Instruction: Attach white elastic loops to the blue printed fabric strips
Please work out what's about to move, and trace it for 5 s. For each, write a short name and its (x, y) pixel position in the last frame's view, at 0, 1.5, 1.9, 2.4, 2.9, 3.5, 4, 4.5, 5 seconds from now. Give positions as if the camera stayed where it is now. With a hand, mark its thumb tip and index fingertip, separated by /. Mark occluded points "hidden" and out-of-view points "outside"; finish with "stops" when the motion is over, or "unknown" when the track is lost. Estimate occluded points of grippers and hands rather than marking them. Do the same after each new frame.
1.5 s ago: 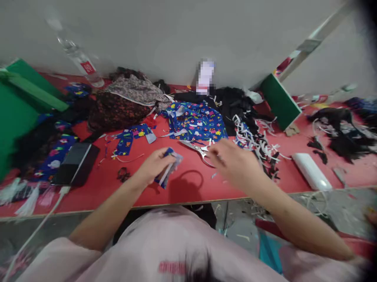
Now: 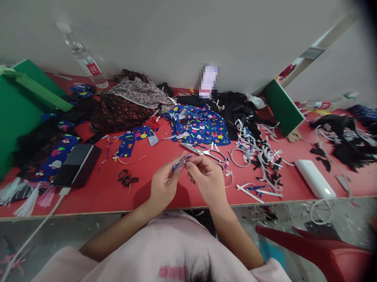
blue printed fabric strip: (181, 162) (185, 163) (183, 164) (185, 163) (184, 163) (175, 157) (174, 167) (176, 175) (173, 177)
left hand: (182, 168)/(184, 155) (185, 170)/(186, 156) (185, 169)/(184, 154) (184, 170)/(185, 155) (186, 169)/(186, 154) (175, 154)/(177, 150) (184, 154)/(183, 155) (189, 169)/(185, 169) (172, 161)/(175, 162)
right hand: (188, 162)/(187, 164) (190, 164)/(191, 167) (189, 164)/(188, 162) (189, 164)/(191, 169) (188, 165)/(189, 166) (208, 171)/(210, 174) (273, 170)/(271, 162) (189, 180)/(183, 181) (183, 178)/(181, 178)

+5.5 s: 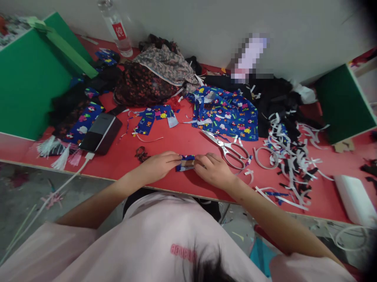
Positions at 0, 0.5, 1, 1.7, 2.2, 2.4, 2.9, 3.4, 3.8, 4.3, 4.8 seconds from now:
blue printed fabric strip: (187, 163) (188, 162) (188, 162) (186, 161) (191, 160) (192, 160) (196, 161) (196, 160) (196, 160) (198, 161) (203, 160)
left hand: (172, 165)/(185, 164) (182, 172)/(185, 166) (180, 166)/(182, 165) (178, 161)/(179, 162) (194, 182)/(193, 159) stops
right hand: (199, 166)/(197, 166) (199, 166)/(197, 166) (196, 166)/(198, 164) (196, 161)/(196, 160) (197, 160)/(197, 161) (196, 160)/(197, 160) (202, 165)/(206, 162) (202, 168)/(206, 160) (202, 159)/(205, 161) (213, 156)/(216, 152) (210, 161)/(213, 150)

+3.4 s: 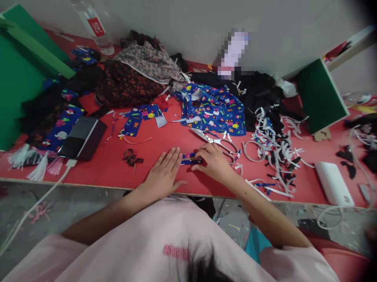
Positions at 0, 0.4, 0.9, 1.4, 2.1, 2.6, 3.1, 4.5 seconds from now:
thin white tape roll: (254, 151) (254, 151) (254, 151) (254, 151) (254, 151) (254, 149) (237, 144) (212, 158)
right hand: (192, 166)/(197, 158) (192, 158)/(196, 159) (203, 153)/(205, 149) (200, 158)/(202, 147) (202, 149)/(203, 156) (255, 135)/(246, 131) (235, 140)/(231, 140) (212, 159)/(211, 157)

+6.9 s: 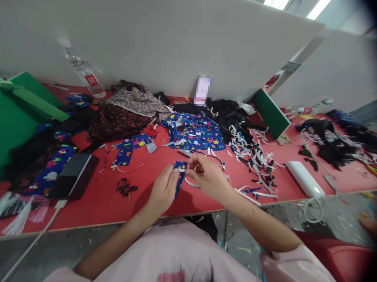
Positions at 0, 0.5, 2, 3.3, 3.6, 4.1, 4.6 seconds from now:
blue printed fabric strip: (179, 177) (177, 181) (182, 181) (187, 183) (186, 177) (182, 173) (184, 175)
thin white tape roll: (194, 179) (193, 181) (196, 170) (233, 159) stops
small white tape piece: hidden hidden hidden (185, 169) (187, 162) (189, 159) (193, 159)
left hand: (177, 169)/(181, 177) (182, 169)/(181, 173) (176, 172)/(179, 173) (182, 169)/(182, 173) (180, 165)/(182, 163) (184, 168)/(184, 161) (188, 171)/(189, 165)
right hand: (187, 170)/(188, 165) (187, 169)/(189, 174) (191, 177)/(189, 178) (189, 168)/(190, 171) (192, 161)/(192, 162) (192, 162)/(189, 164) (195, 164)/(192, 166)

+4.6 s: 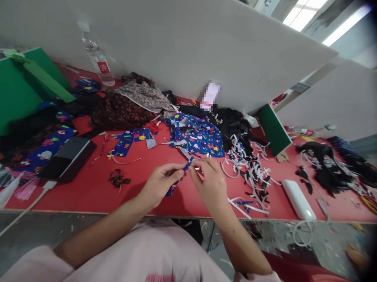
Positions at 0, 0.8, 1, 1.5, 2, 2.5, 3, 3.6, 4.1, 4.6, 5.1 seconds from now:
blue printed fabric strip: (180, 176) (180, 179) (181, 179) (183, 177) (182, 176) (182, 176) (183, 176) (183, 178) (183, 180) (183, 182) (184, 184)
small white tape piece: (191, 161) (193, 162) (193, 162) (194, 162) (193, 160) (193, 160) (194, 161) (194, 162) (195, 162) (199, 163) (200, 163)
left hand: (184, 172)/(186, 167) (187, 174)/(188, 167) (187, 173)/(189, 168) (187, 175)/(190, 168) (186, 173)/(188, 166) (186, 173)/(188, 166) (187, 173)/(189, 166) (187, 174)/(189, 167) (188, 174)/(191, 167) (188, 177)/(191, 169) (190, 179)/(191, 172)
right hand: (193, 167)/(190, 168) (195, 168)/(191, 169) (195, 168)/(192, 169) (194, 169)/(193, 171) (192, 166)/(191, 169) (192, 167)/(191, 170) (194, 168)/(192, 171) (195, 168)/(193, 171) (196, 168)/(194, 171) stops

